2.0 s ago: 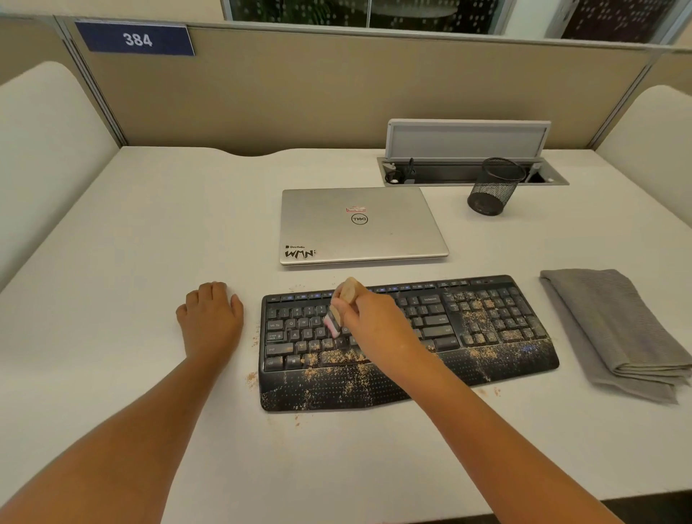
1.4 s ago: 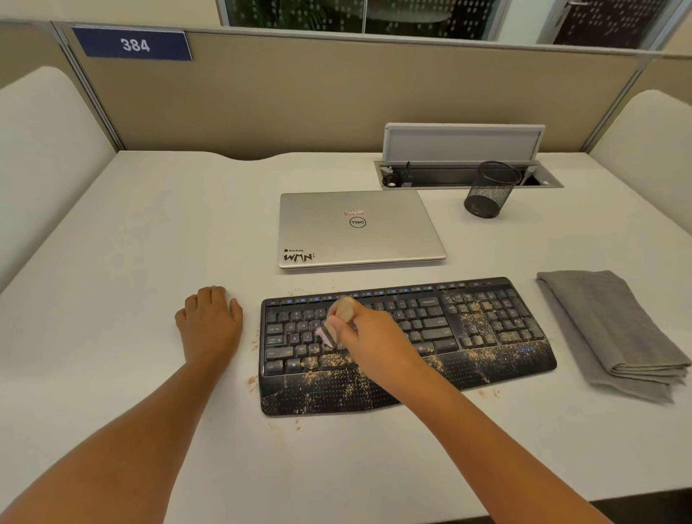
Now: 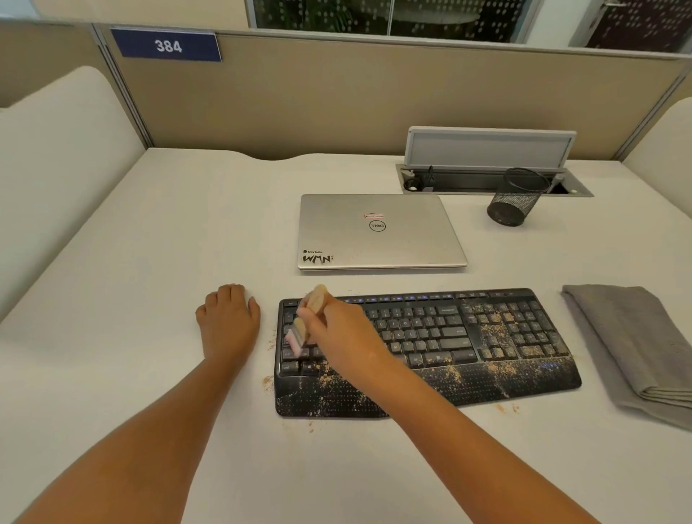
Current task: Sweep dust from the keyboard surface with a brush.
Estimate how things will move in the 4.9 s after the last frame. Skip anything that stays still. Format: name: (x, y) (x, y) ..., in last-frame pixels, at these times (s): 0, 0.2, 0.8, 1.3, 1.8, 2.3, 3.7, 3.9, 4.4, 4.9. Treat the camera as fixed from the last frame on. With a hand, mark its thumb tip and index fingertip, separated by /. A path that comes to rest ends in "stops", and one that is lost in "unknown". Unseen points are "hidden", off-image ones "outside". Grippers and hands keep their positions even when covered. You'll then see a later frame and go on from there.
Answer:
small wooden-handled brush: (303, 324) (310, 332) (310, 328) (339, 324) (320, 322) (317, 325) (323, 326) (317, 334) (337, 336) (338, 332)
right hand: (299, 307)/(300, 317) (305, 307)/(309, 313) (298, 314)/(301, 325) (329, 302)/(334, 315) (319, 303)/(321, 317) (308, 312)/(315, 321) (313, 299)/(317, 317) (308, 312)/(310, 327) (333, 319)/(339, 331) (340, 304)/(344, 325)

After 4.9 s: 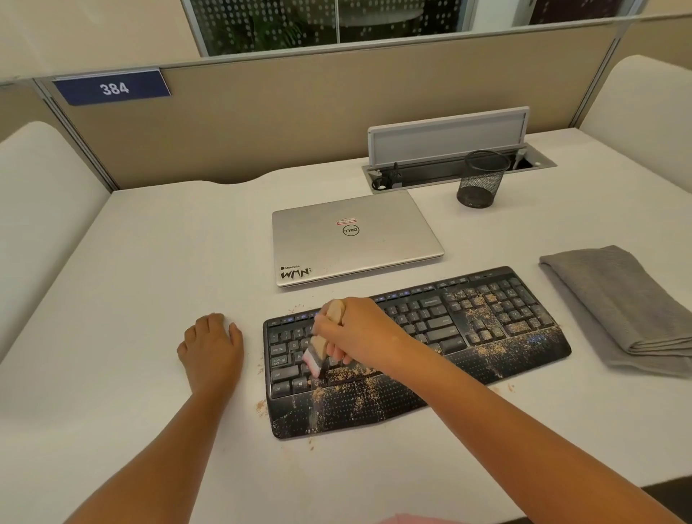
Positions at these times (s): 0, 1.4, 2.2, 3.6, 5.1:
small wooden-handled brush: (320, 345) (307, 343) (302, 363) (312, 384) (322, 357)
right hand: (317, 316)/(326, 336) (302, 317)/(302, 337) (287, 331)/(299, 353) (299, 342)/(307, 372) (319, 340)/(322, 358)

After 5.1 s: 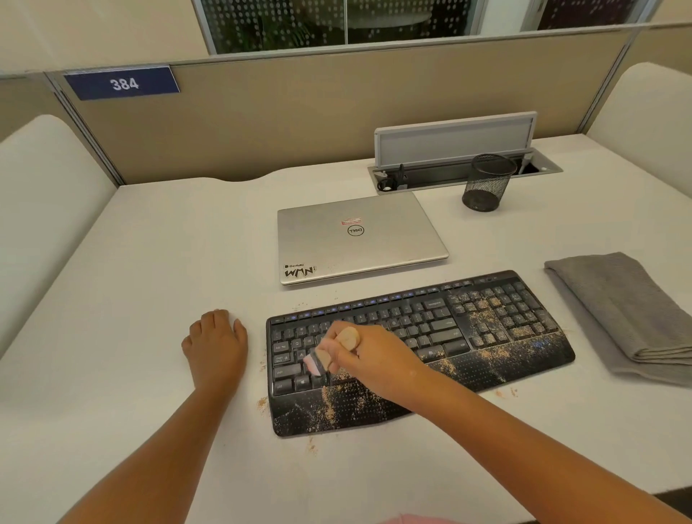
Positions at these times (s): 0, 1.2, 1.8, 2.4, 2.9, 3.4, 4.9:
small wooden-handled brush: (325, 355) (342, 354) (346, 354) (342, 356) (379, 336) (424, 336) (412, 343)
right hand: (323, 338)/(325, 356) (336, 330)/(346, 352) (337, 323)/(344, 349) (337, 326)/(344, 350) (371, 301)/(374, 329) (410, 293)/(424, 328) (403, 317)/(409, 344)

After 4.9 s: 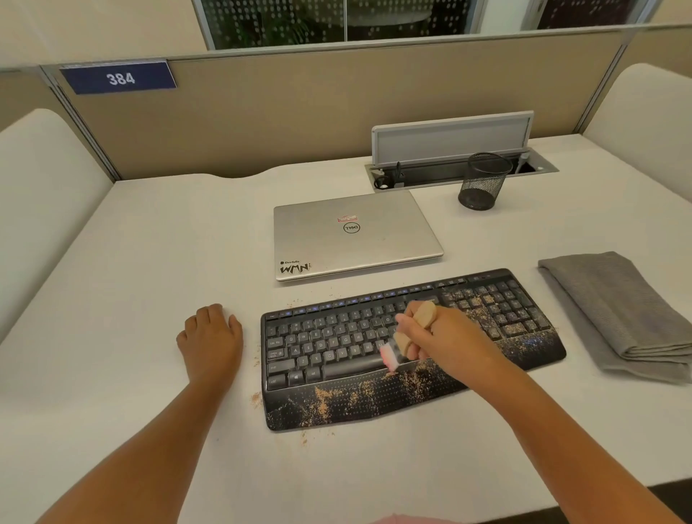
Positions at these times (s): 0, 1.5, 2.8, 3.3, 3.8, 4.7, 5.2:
small wooden-handled brush: (404, 339) (388, 297) (425, 317) (433, 314) (413, 326) (421, 330) (437, 316)
right hand: (396, 314)/(402, 340) (381, 272)/(392, 305) (422, 280)/(420, 313) (430, 274)/(429, 308) (404, 294)/(410, 327) (408, 291)/(409, 323) (431, 282)/(437, 315)

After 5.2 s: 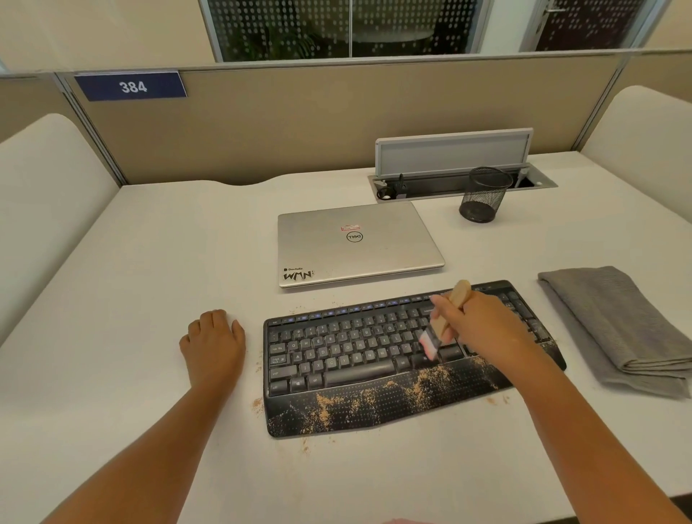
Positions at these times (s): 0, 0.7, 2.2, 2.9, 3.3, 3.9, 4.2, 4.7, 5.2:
small wooden-handled brush: (439, 325) (446, 320) (463, 314) (448, 319) (439, 321) (428, 334) (418, 343) (403, 330) (386, 338)
right hand: (433, 291)/(439, 325) (441, 290)/(449, 324) (467, 289)/(468, 320) (445, 293)/(440, 318) (439, 295)/(430, 324) (424, 301)/(413, 326) (413, 306)/(407, 339) (399, 311)/(389, 330) (378, 325)/(375, 344)

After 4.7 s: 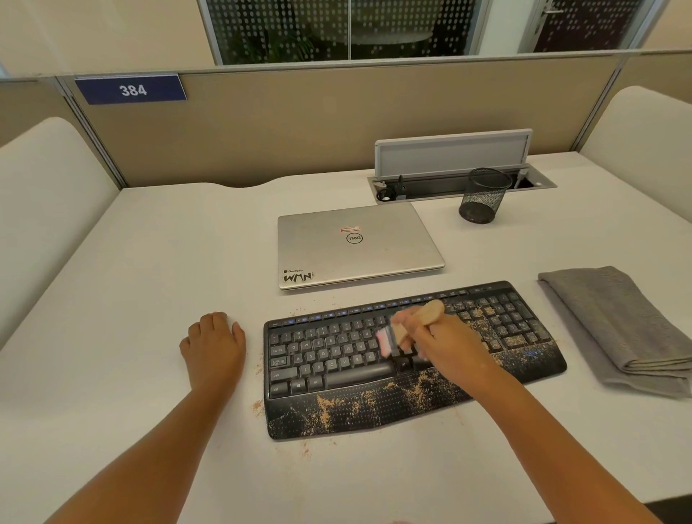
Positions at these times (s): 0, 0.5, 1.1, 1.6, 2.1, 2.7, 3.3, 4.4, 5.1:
small wooden-handled brush: (403, 332) (386, 340) (377, 355) (390, 336) (351, 345) (303, 370) (309, 382) (443, 336) (450, 330)
right hand: (399, 312)/(389, 332) (378, 326)/(376, 345) (369, 322)/(372, 350) (370, 317)/(383, 341) (344, 333)/(337, 337) (295, 368)/(289, 365) (292, 383)/(293, 379) (425, 323)/(431, 336) (433, 315)/(447, 320)

